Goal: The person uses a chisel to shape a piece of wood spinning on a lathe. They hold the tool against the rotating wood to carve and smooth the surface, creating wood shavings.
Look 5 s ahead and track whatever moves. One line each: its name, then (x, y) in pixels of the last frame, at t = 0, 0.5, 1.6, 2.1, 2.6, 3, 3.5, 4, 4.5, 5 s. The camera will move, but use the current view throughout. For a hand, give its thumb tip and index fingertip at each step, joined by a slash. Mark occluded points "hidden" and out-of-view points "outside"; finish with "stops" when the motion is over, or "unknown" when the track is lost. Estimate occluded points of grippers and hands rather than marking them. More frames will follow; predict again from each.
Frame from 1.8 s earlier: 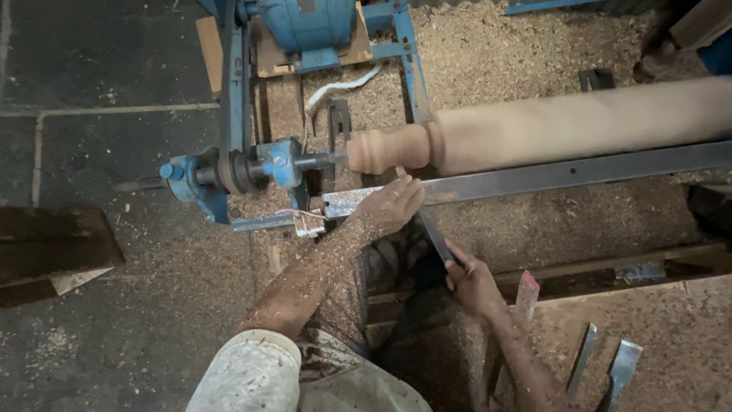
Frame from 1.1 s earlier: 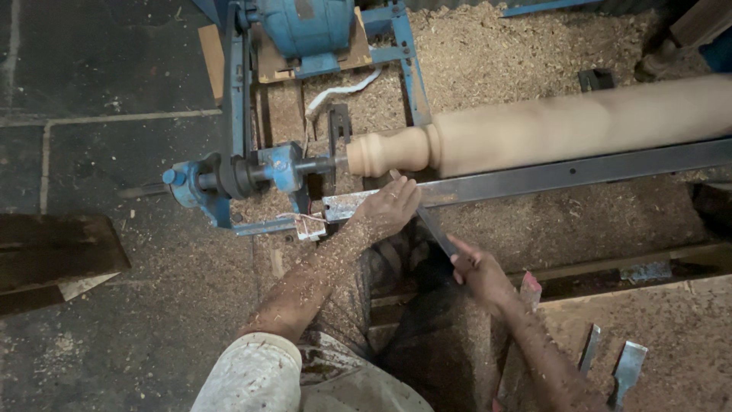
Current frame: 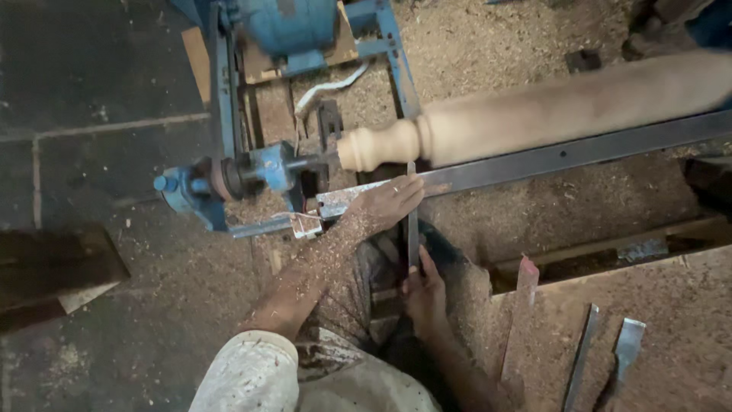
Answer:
right hand: (409, 267)/(415, 244) (432, 266)/(432, 245) (424, 272)/(427, 249) (432, 273)/(433, 250) (438, 265)/(441, 243) (419, 274)/(422, 252) (410, 270)/(416, 250) (409, 272)/(416, 252) (430, 272)/(429, 250) (440, 269)/(443, 249)

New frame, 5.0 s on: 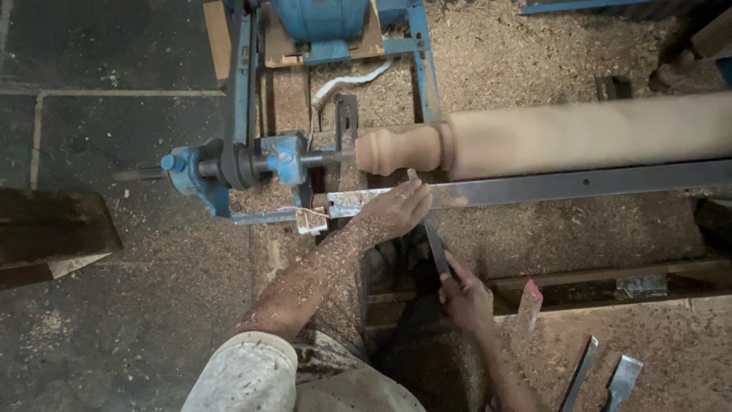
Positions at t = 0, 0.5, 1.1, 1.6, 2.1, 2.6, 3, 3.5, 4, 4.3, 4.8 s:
long narrow steel turning chisel: (433, 237) (435, 234) (436, 230) (435, 228) (434, 229) (429, 232) (422, 234) stops
left hand: (422, 203)/(424, 192) (420, 210)/(423, 193) (409, 207)/(419, 192) (407, 209)/(418, 190) (405, 211)/(417, 191) (409, 206)/(416, 190) (409, 204)/(416, 190) (408, 206)/(419, 189) (408, 206)/(428, 194) (405, 213)/(423, 196) (410, 221)/(422, 196)
right hand: (443, 276)/(447, 256) (451, 270)/(449, 246) (457, 266)/(452, 244) (453, 267)/(451, 243) (449, 264)/(443, 240) (441, 269)/(442, 248) (427, 265)/(428, 244) (415, 273)/(419, 252) (405, 274)/(413, 254) (410, 275)/(418, 255) (417, 279)/(423, 257)

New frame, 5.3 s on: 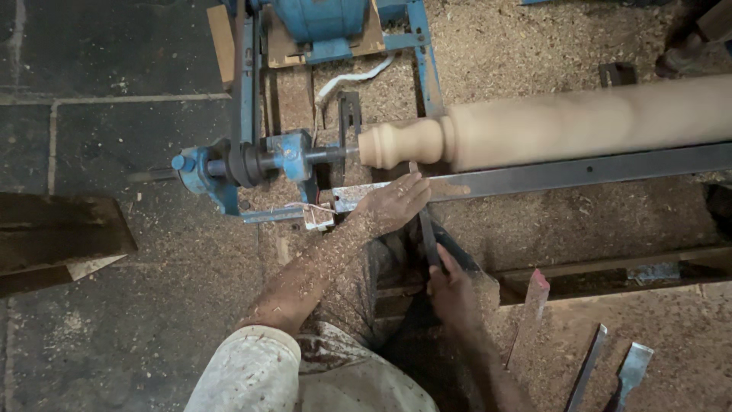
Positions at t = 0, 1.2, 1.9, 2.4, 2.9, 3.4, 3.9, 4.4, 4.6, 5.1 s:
long narrow steel turning chisel: (428, 230) (439, 223) (419, 238) (396, 239) (396, 236) (396, 242) (396, 236) (397, 232) (387, 238) (389, 237)
left hand: (411, 208)/(424, 187) (411, 205)/(425, 185) (395, 213)/(410, 197) (384, 209)/(395, 193) (384, 211)/(395, 192) (380, 214)/(394, 196) (379, 211)/(391, 193) (378, 208)/(390, 189) (386, 213)/(393, 193) (384, 211)/(393, 192)
right hand: (434, 270)/(437, 246) (461, 259)/(456, 235) (442, 276)/(437, 254) (397, 276)/(403, 254) (399, 275)/(404, 251) (403, 275)/(406, 253) (404, 270)/(404, 247) (403, 268)/(404, 244) (383, 276)/(393, 254) (389, 274)/(396, 253)

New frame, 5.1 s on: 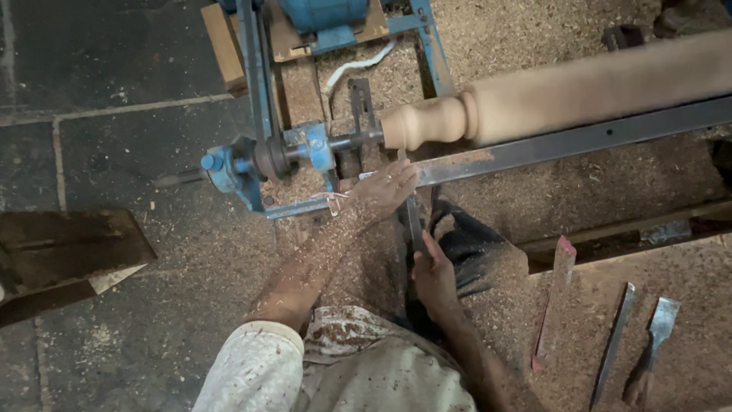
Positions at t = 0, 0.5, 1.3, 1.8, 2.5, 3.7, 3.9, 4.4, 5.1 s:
right hand: (417, 254)/(421, 234) (419, 253)/(422, 233) (422, 250)/(423, 227) (428, 247)/(426, 224) (426, 249)/(424, 225) (431, 244)/(430, 220) (424, 247)/(423, 224) (411, 251)/(413, 229) (411, 252)/(411, 229)

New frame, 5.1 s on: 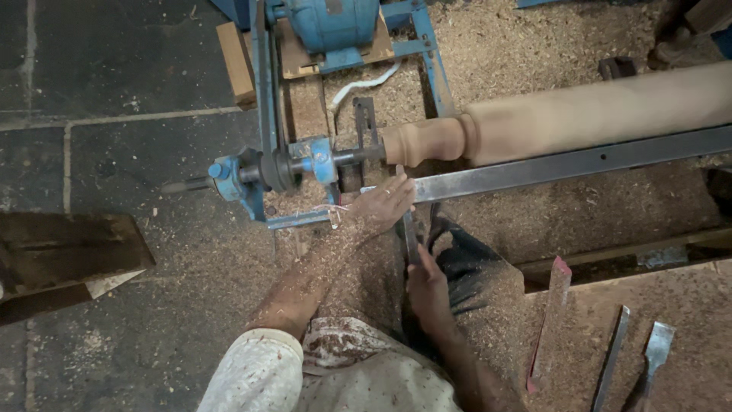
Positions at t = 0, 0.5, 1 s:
long narrow steel turning chisel: (409, 232) (419, 230) (431, 228)
right hand: (412, 267)/(412, 244) (425, 264)/(426, 238) (459, 264)/(460, 241)

